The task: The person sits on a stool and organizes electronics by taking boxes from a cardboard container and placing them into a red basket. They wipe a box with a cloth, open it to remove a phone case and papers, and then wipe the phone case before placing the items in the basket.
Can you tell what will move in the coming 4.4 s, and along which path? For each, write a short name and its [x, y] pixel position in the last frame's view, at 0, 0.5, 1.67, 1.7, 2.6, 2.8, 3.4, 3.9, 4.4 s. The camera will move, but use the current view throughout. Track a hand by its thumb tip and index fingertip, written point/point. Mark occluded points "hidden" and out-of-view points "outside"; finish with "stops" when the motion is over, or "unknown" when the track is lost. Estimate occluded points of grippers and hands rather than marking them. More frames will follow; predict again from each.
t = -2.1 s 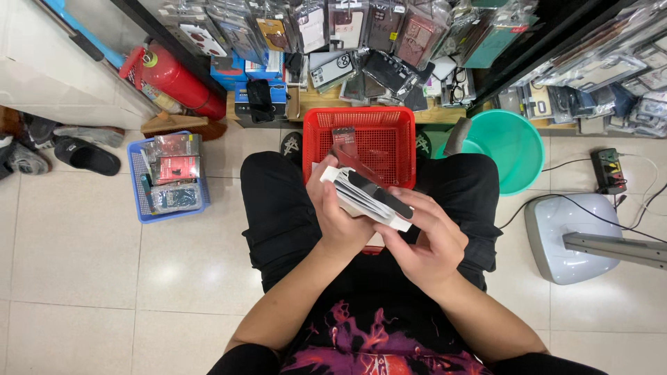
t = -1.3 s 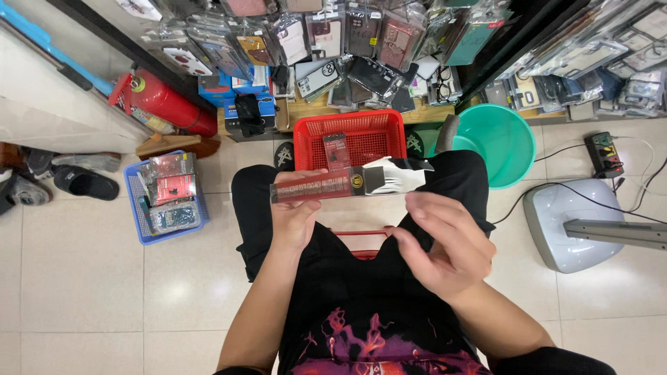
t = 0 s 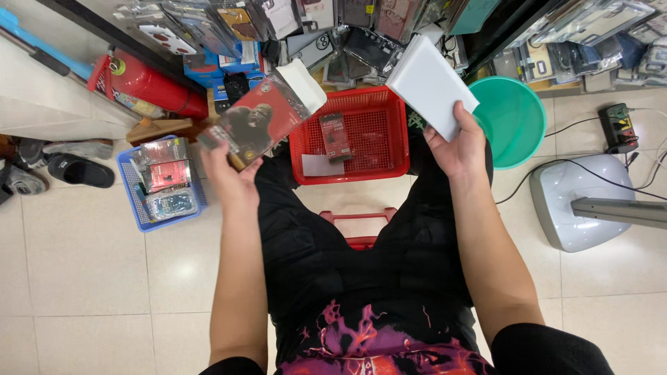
red and black gorilla-print box: [261, 115] [321, 140] [329, 130] stops
stack of white sleeves: [431, 87] [420, 101] [366, 177] [363, 179] [367, 139] [366, 132] [362, 132] [367, 132] [363, 140]
black smartphone: [237, 89] [237, 89] [237, 89] [237, 89] [236, 81] [234, 80] [224, 66] [231, 72] [233, 76]
left hand: [223, 140]/[219, 140] [324, 161]/[313, 159] [368, 172]/[385, 171] [369, 184]/[385, 176] [255, 102]/[231, 91] [257, 92]/[226, 80] [244, 86]/[204, 64] [249, 90]/[207, 76] [286, 124]/[293, 110]
right hand: [457, 101]/[453, 104] [445, 108]/[445, 109] [370, 161]/[368, 151] [367, 165]/[364, 154] [368, 139]/[367, 139] [370, 132]/[367, 131] [365, 130]/[363, 131] [370, 132]/[368, 131] [368, 142]/[364, 139]

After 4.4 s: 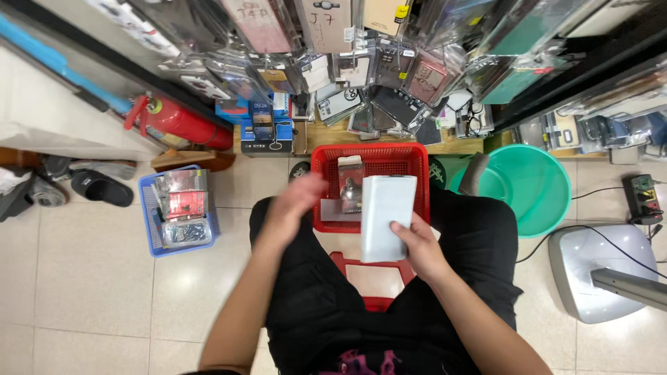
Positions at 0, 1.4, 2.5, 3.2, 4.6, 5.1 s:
stack of white sleeves: [387, 218] [367, 287] [381, 276] [366, 286] [350, 196] [381, 172]
left hand: [312, 195]/[320, 181] [354, 292]/[356, 259] [343, 274]/[356, 260] [360, 284]/[351, 255] [371, 206]/[334, 183] [350, 181]/[335, 188]
right hand: [392, 222]/[388, 215] [378, 310]/[370, 319] [395, 298]/[384, 304] [374, 312]/[392, 281] [360, 217]/[356, 215] [377, 177]/[380, 182]

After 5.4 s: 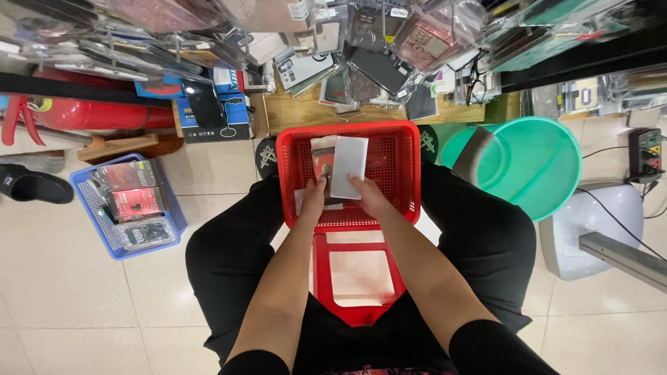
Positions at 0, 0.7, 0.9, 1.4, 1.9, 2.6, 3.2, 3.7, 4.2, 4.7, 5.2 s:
red and black gorilla-print box: [324, 167] [359, 166] [355, 168] [361, 145] [363, 163] [362, 170] stops
stack of white sleeves: [348, 168] [383, 168] [373, 173] [358, 174] [333, 171] [328, 166] [328, 159] stops
single white sleeve: hidden hidden hidden hidden hidden hidden [344, 176] outside outside outside outside
left hand: [326, 172]/[312, 179] [368, 186]/[353, 175] [360, 179]/[345, 173] [340, 179]/[329, 177] [332, 184]/[325, 174] [336, 183]/[313, 171] [348, 188]/[340, 189] outside outside outside outside
right hand: [343, 172]/[343, 175] [376, 176]/[379, 179] [368, 181]/[374, 183] [352, 184]/[358, 184] [344, 189]/[353, 181] [349, 197]/[352, 194] [341, 204]/[355, 198] outside outside outside outside

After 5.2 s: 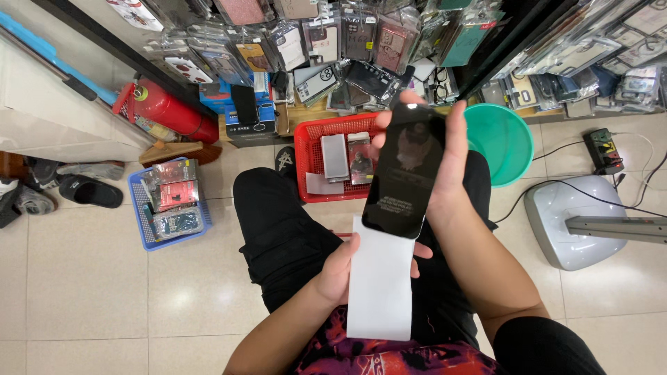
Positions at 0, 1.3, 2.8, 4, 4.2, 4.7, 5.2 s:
single white sleeve: [380, 283] [345, 292] [304, 234] [327, 293] [325, 284] [331, 294] [331, 278]
black glass screen protector: [404, 171] [351, 233] [332, 225] [351, 242] [339, 226] [350, 236] [335, 221]
left hand: [355, 234]/[418, 238] [320, 196]/[362, 184] [296, 189]/[330, 169] [327, 206]/[372, 218] [316, 195]/[356, 195] [319, 197]/[361, 185] [301, 183]/[351, 179]
right hand: [458, 106]/[405, 99] [364, 255]/[340, 201] [355, 328]/[322, 287] [380, 225]/[356, 177] [354, 295]/[323, 247] [366, 248]/[334, 208] [354, 300]/[320, 252]

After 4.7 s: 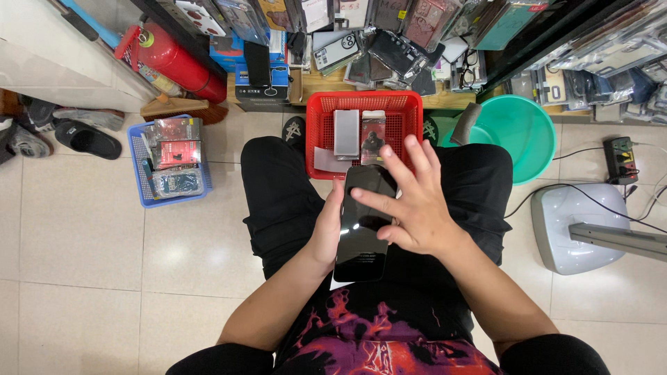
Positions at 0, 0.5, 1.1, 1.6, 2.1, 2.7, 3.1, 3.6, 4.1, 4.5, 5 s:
single white sleeve: [339, 281] [341, 266] [340, 281] [338, 282] [339, 255] [330, 241] [316, 228] [324, 220] [325, 232] [327, 228] [340, 219]
black glass screen protector: [365, 224] [352, 206] [364, 226] [361, 227] [361, 213] [342, 194] [322, 180] [330, 179] [321, 181] [328, 182] [351, 196]
left hand: [338, 179]/[383, 170] [320, 161]/[374, 163] [338, 180]/[382, 179] [343, 196]/[386, 195] [333, 179]/[373, 168] [309, 157]/[356, 149] [287, 149]/[330, 133] [283, 150]/[307, 126] [273, 152]/[300, 127] [279, 150]/[311, 131] [336, 165]/[332, 136]
right hand: [383, 240]/[353, 193] [364, 291]/[334, 237] [371, 244]/[345, 194] [386, 224]/[368, 166] [383, 215]/[383, 149] [378, 243]/[365, 180] [378, 274]/[360, 211] [359, 292]/[335, 239] [388, 268]/[368, 211] [374, 284]/[352, 231] [382, 278]/[349, 233]

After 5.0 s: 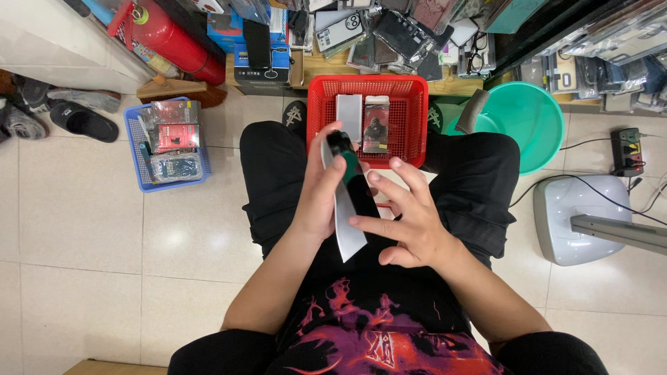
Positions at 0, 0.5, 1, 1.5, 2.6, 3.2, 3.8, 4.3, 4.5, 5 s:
single white sleeve: [343, 208] [360, 215] [369, 191] [346, 184] [354, 187] [366, 177] [369, 179] [365, 203] [367, 206] [346, 188]
black glass screen protector: [354, 185] [378, 206] [386, 185] [422, 185] [422, 187] [469, 178] [441, 162] [367, 163] hidden hidden
left hand: [339, 152]/[336, 122] [394, 213]/[381, 150] [409, 215]/[367, 141] [330, 166]/[347, 173] [358, 170]/[346, 189] [359, 180]/[360, 174] [367, 184]/[375, 175] [372, 178]/[368, 183] [377, 179]/[368, 195] [307, 125]/[328, 136]
right hand: [385, 270]/[352, 223] [411, 228]/[373, 186] [395, 199]/[385, 138] [469, 158]/[399, 150] [476, 142]/[393, 148] [543, 191]/[536, 115] [486, 162]/[500, 124] [376, 189]/[382, 157] [375, 190]/[378, 162] [353, 231]/[352, 250]

